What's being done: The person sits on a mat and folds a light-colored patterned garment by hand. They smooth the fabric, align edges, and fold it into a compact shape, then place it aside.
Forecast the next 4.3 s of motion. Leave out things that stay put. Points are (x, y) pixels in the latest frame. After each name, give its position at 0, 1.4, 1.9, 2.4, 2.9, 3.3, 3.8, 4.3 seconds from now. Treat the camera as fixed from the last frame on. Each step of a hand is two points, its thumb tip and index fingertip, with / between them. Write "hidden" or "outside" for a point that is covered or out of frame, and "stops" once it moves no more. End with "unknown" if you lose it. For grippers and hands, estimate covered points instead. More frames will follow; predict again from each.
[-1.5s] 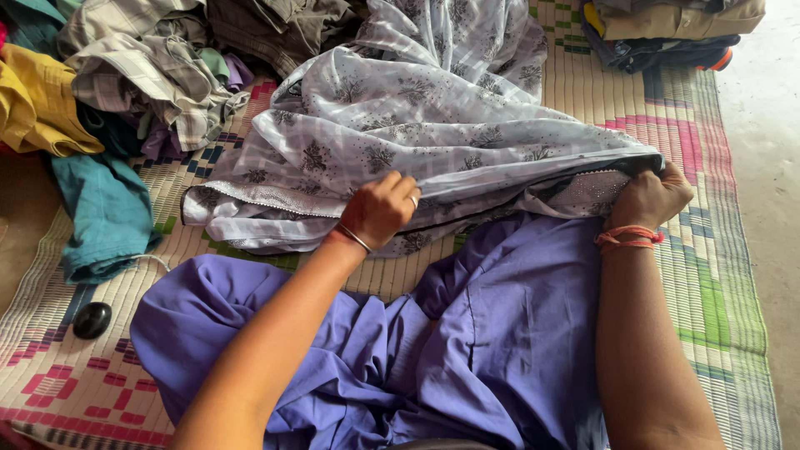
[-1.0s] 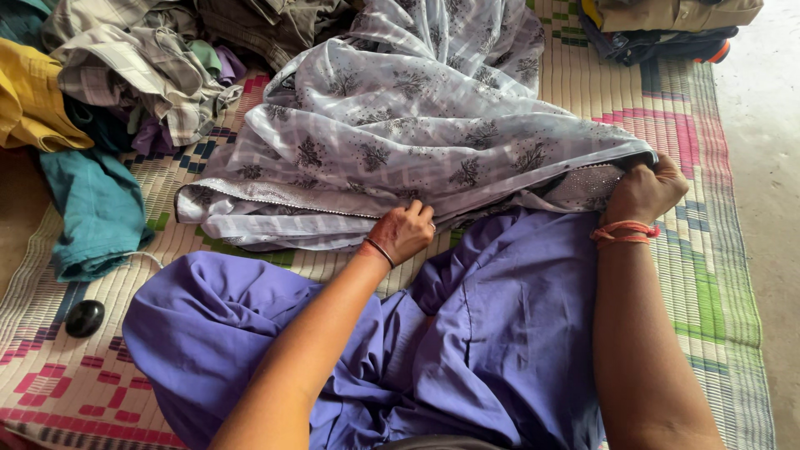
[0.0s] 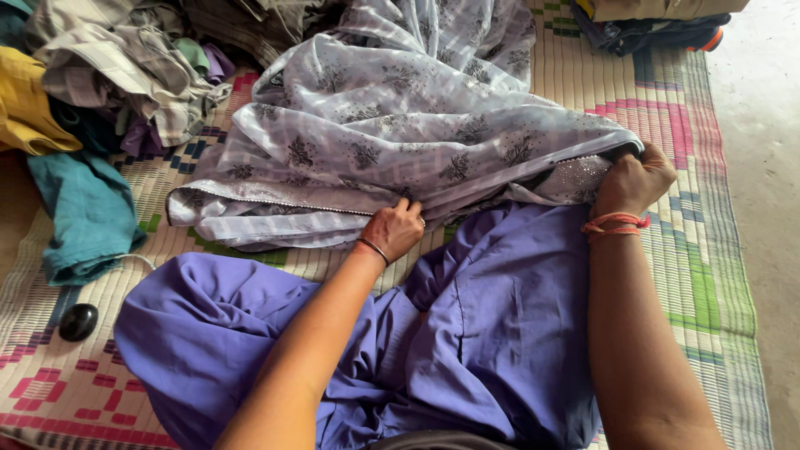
light grey floral patterned garment: (402, 131) (400, 150) (385, 126) (373, 128) (367, 131) (347, 134) (392, 123) (383, 119)
left hand: (413, 226)/(410, 228) (437, 269)/(419, 270) (294, 206)/(308, 196) (302, 213)/(307, 201) (321, 204)/(319, 203) (432, 214)/(435, 200) (306, 255)/(291, 184) (207, 166)/(208, 155)
right hand: (626, 154)/(622, 136) (623, 157)/(615, 143) (568, 150)/(565, 133) (565, 154)/(558, 138) (579, 149)/(557, 120) (442, 231)/(439, 200) (526, 138)/(539, 131) (556, 129)/(567, 124)

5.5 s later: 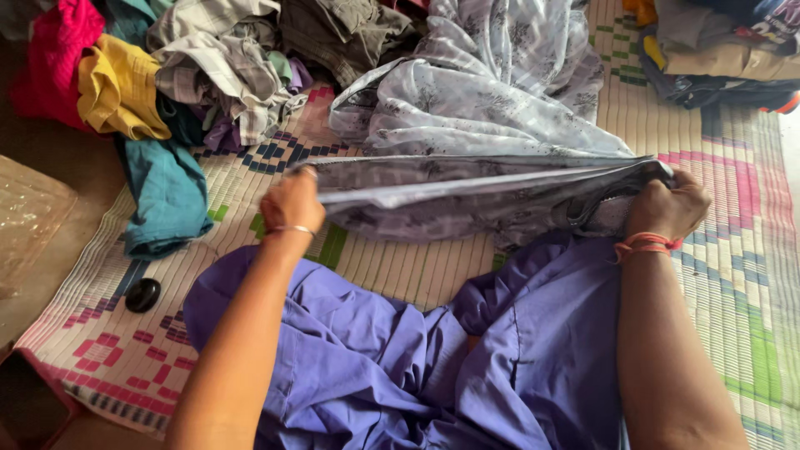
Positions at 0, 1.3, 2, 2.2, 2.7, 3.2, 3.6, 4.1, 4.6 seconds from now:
light grey floral patterned garment: (481, 131) (454, 134) (462, 131) (458, 133) (462, 158) (465, 132) (474, 154) (467, 174) (450, 144)
left hand: (314, 200)/(305, 187) (283, 214)/(266, 213) (251, 207)/(253, 191) (234, 189)/(234, 173) (421, 152)/(434, 119) (464, 186)/(442, 182) (378, 208)/(365, 198) (381, 313)/(352, 293) (246, 178)/(244, 156)
right hand: (658, 183)/(659, 165) (597, 189)/(609, 182) (608, 190)/(618, 175) (571, 195)/(569, 181) (544, 124)/(490, 98) (500, 135)/(487, 154) (772, 74)/(722, 70) (738, 121)/(708, 142) (537, 254)/(552, 207)

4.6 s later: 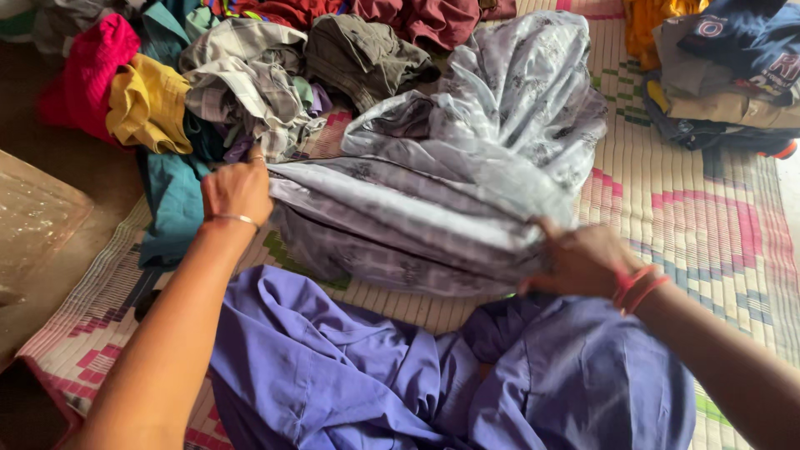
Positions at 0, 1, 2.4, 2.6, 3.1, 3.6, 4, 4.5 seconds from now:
light grey floral patterned garment: (462, 169) (455, 152) outside outside hidden hidden hidden hidden
left hand: (261, 194)/(260, 173) (310, 217)/(312, 209) outside outside unknown
right hand: (545, 278)/(559, 233) (552, 239)/(550, 230) outside outside unknown

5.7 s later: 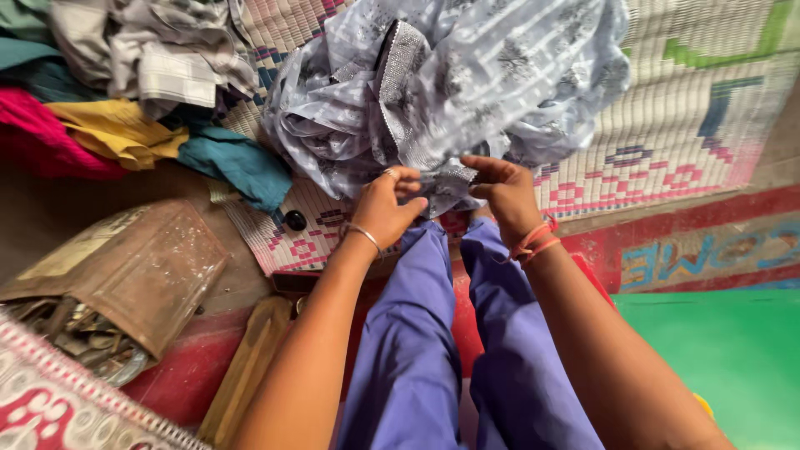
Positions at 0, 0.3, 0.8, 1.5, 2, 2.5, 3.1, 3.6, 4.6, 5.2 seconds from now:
light grey floral patterned garment: (444, 94) (410, 132) hidden hidden hidden outside hidden hidden hidden hidden
left hand: (421, 206)/(416, 180) (474, 263)/(454, 217) outside unknown
right hand: (468, 196)/(462, 167) (483, 244)/(473, 203) unknown

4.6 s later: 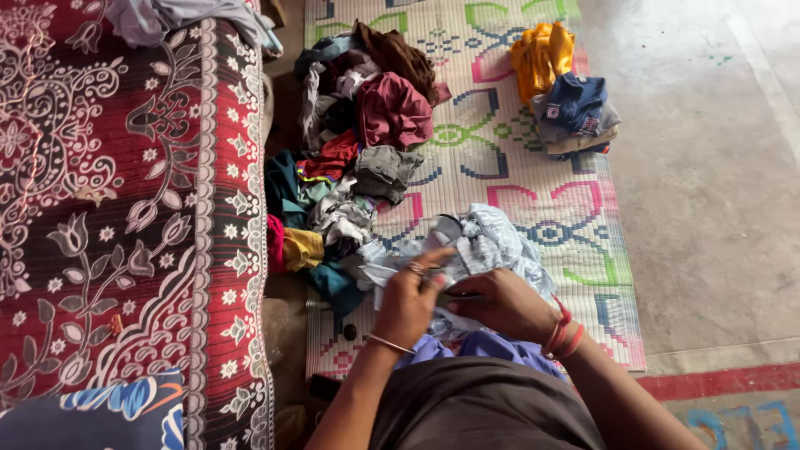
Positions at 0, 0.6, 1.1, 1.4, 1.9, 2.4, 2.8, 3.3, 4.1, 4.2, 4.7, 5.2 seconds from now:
light grey floral patterned garment: (469, 256) (479, 264) (427, 278) (442, 260) (406, 270) (433, 256) (402, 269) (416, 240) (404, 242) (405, 242) (397, 263) (418, 243)
left hand: (438, 274)/(443, 253) (453, 263)/(450, 255) (337, 269)/(315, 250) (451, 306)/(453, 277) (285, 247)/(275, 230) (440, 312)/(436, 284) (292, 257)/(273, 250) (437, 303)/(433, 281) (414, 297)/(400, 260) (443, 305)/(436, 276) (290, 271)/(282, 258) (386, 255)/(385, 243)
right hand: (457, 309)/(457, 301) (494, 313)/(506, 295) (521, 293)/(527, 302) (461, 309)/(451, 295) (508, 330)/(518, 323) (454, 320)/(448, 301) (514, 326)/(521, 328) (442, 299)/(444, 295) (472, 305)/(479, 295) (457, 310)/(461, 292) (485, 311)/(485, 304) (411, 281)/(422, 266)

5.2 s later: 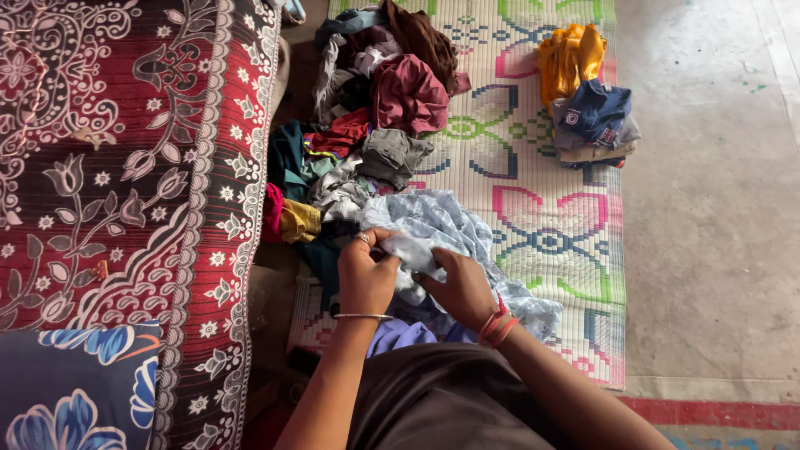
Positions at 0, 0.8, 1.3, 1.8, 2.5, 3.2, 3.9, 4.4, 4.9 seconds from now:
light grey floral patterned garment: (431, 244) (426, 250) (427, 261) (442, 241) (451, 264) (428, 243) (433, 261) (443, 262) (453, 267)
left hand: (398, 251)/(399, 240) (415, 265)/(416, 256) (327, 249)/(321, 235) (459, 296)/(454, 258) (336, 230)/(335, 217) (460, 282)/(466, 264) (372, 244)/(344, 234) (424, 234)/(419, 225) (405, 237)/(385, 190)
right hand: (418, 281)/(431, 267) (440, 296)/(445, 273) (531, 278)/(535, 285) (460, 282)/(462, 280) (587, 267)/(593, 249) (470, 288)/(472, 273) (516, 287)/(517, 289) (495, 304)/(501, 296) (529, 291)/(525, 283)

